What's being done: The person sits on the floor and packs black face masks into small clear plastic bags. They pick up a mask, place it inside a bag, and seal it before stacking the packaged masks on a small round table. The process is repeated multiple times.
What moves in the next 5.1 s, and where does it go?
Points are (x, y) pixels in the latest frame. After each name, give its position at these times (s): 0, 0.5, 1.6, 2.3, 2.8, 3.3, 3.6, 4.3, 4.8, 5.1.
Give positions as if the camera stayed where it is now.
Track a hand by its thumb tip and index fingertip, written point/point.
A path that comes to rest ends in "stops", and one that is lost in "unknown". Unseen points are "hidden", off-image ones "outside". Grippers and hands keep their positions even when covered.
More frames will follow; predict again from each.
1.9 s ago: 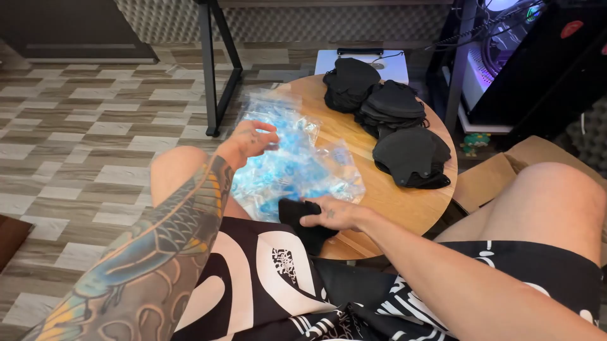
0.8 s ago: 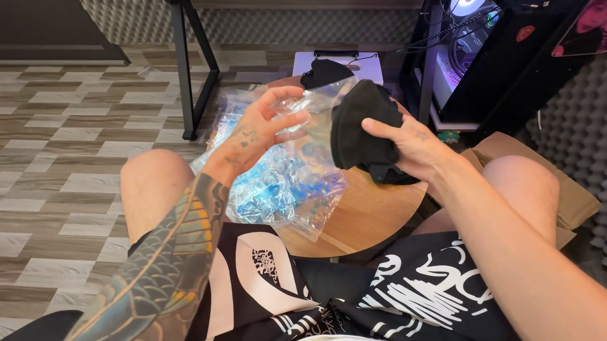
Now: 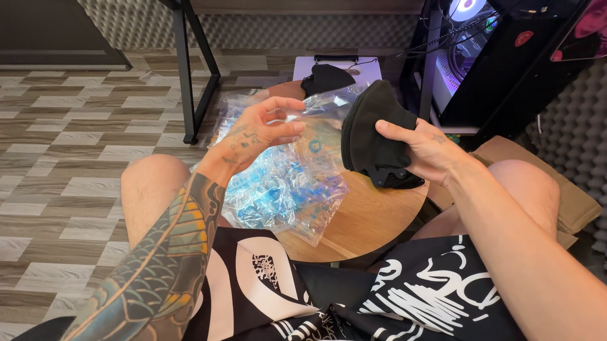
stack of black face masks: (375, 127) (372, 130) (382, 111) (394, 75) (461, 54) (387, 57) (384, 61) (378, 127) (360, 147) (353, 158)
clear plastic bag: (324, 131) (323, 133) (321, 123) (332, 110) (340, 129) (345, 140) (343, 142) (353, 164) (357, 158) (356, 151)
left hand: (306, 127)/(302, 106) (292, 103)/(297, 105) (292, 69)/(297, 69) (324, 98)/(334, 76) (322, 129)/(327, 102) (336, 134)/(344, 95) (337, 135)/(346, 88) (350, 142)/(359, 92) (353, 147)/(361, 90) (360, 149)/(361, 84)
right hand: (374, 127)/(366, 118) (371, 131)/(365, 121) (378, 112)/(368, 70) (394, 73)/(386, 67) (470, 43)/(469, 26) (388, 51)/(379, 58) (381, 62)/(375, 55) (363, 127)/(384, 125) (352, 123)/(368, 147) (346, 132)/(366, 141)

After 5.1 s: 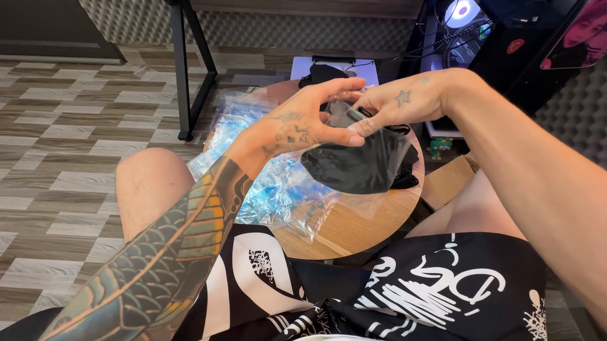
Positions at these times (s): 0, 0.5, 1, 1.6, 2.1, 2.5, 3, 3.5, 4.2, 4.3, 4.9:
stack of black face masks: (356, 153) (352, 141) (350, 133) (354, 143) (350, 133) (351, 141) (370, 138) (375, 140) (367, 137) (365, 138) (356, 133)
clear plastic bag: (358, 147) (356, 129) (360, 111) (360, 121) (356, 116) (353, 126) (367, 125) (371, 126) (365, 120) (363, 122) (360, 122)
left hand: (364, 144)/(366, 82) (363, 128)/(364, 59) (353, 107)/(346, 40) (346, 101)/(332, 36) (334, 92)/(314, 54) (333, 92)/(331, 83) (321, 73)/(328, 73) (321, 73)/(322, 85) (313, 51)/(296, 39) (347, 89)/(324, 70) (327, 75)/(334, 70)
right hand: (350, 128)/(368, 138) (365, 116)/(403, 115) (404, 34)/(390, 43) (382, 97)/(380, 107) (381, 82)/(372, 90) (388, 85)/(380, 81) (402, 77)/(401, 76) (421, 82)/(410, 83) (398, 86)/(395, 59) (388, 89)/(386, 67) (373, 87)/(369, 99)

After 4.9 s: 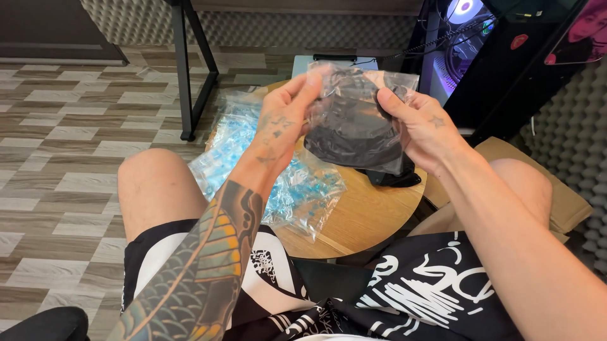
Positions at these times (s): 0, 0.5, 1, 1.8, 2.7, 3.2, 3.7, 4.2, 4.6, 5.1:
stack of black face masks: (355, 131) (354, 131) (351, 138) (346, 151) (500, 105) hidden hidden hidden hidden hidden
clear plastic bag: (358, 119) (353, 122) (350, 130) (345, 141) (508, 99) hidden hidden hidden hidden hidden
left hand: (324, 73)/(332, 68) (337, 92)/(337, 90) (342, 102)/(334, 101) (352, 109)/(326, 102) (284, 118)/(287, 121) (266, 168)/(265, 166) (270, 169)/(270, 168) (278, 181)/(279, 179) (281, 182)/(281, 180) (297, 167)/(292, 165)
right hand: (371, 85)/(367, 96) (372, 81)/(361, 92) (374, 87)/(361, 115) (355, 119)/(357, 113) (529, 105)/(533, 106) unknown

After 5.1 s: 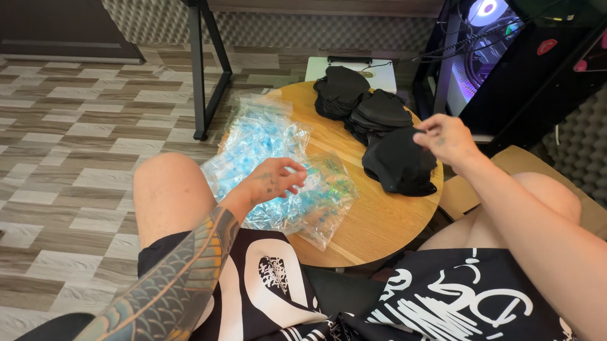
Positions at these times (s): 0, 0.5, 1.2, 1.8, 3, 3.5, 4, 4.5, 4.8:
black face mask: (400, 156) (327, 161) (320, 168) (322, 169) hidden hidden hidden hidden hidden
black face mask: hidden hidden (391, 161) (398, 147) (327, 167) (326, 169) (323, 164) hidden hidden
black face mask: hidden hidden hidden hidden (391, 159) (390, 162) (397, 115) (329, 164) (321, 163)
left hand: (309, 177)/(303, 173) (325, 154)/(323, 154) (319, 157)/(320, 163) (315, 160)/(314, 161) (322, 158)/(323, 161) (320, 158)/(323, 163) (315, 152)/(315, 155) (317, 144)/(327, 154) (322, 154)/(320, 159)
right hand: (414, 139)/(418, 132) (362, 147)/(364, 149) (395, 169)/(410, 149) (419, 132)/(422, 126) (404, 155)/(423, 150) (414, 155)/(420, 160) (422, 112)/(425, 108) (352, 164)/(357, 161) (388, 151)/(399, 153)

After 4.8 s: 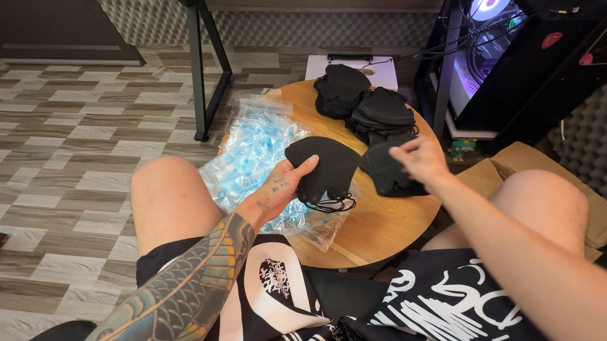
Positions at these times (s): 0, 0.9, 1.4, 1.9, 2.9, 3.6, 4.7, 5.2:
black face mask: (389, 167) (394, 162) (382, 134) (337, 179) (321, 176) (332, 174) hidden hidden
black face mask: hidden hidden hidden (414, 156) (392, 162) (402, 132) (318, 166) (320, 165)
black face mask: hidden hidden hidden hidden hidden hidden (389, 166) (394, 154)
left hand: (326, 154)/(323, 160) (327, 155)/(325, 161) (331, 152)/(320, 159) (349, 159)/(331, 164) (340, 158)/(326, 162) (333, 157)/(317, 162) (338, 158)/(318, 151) (334, 157)/(313, 153)
right hand: (393, 150)/(403, 151) (414, 157)/(424, 158) (392, 134)/(397, 128) (352, 170)/(358, 164) (401, 160)/(417, 156) (423, 134)/(427, 130) (394, 159)/(418, 152) (419, 143)/(425, 135)

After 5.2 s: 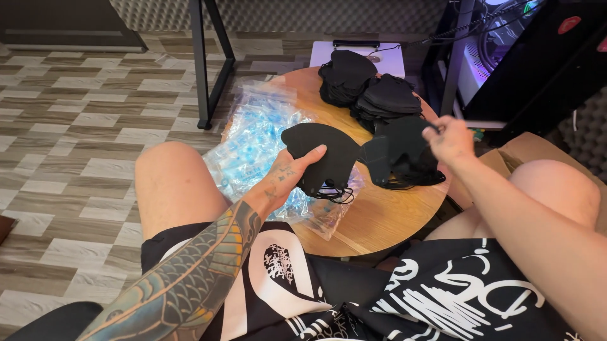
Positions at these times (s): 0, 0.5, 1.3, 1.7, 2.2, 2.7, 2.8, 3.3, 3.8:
black face mask: (398, 144) (348, 148) (321, 151) (322, 151) (318, 150) hidden hidden hidden hidden
black face mask: hidden hidden (387, 157) (392, 153) (373, 119) (324, 153) stops
black face mask: hidden hidden hidden hidden hidden (384, 161) (384, 161) (385, 157) (392, 150)
left hand: (336, 144)/(316, 141) (311, 112)/(312, 136) (337, 148)/(318, 141) (339, 148)/(321, 141) (336, 138)/(317, 141) (334, 146)/(311, 145) stops
right hand: (423, 132)/(430, 124) (371, 138)/(372, 133) (395, 153)/(412, 153) (416, 147)/(419, 149) (399, 129)/(399, 124) (368, 145)/(378, 148) (385, 148)/(397, 151) (393, 156)/(408, 155) (417, 143)/(422, 142)

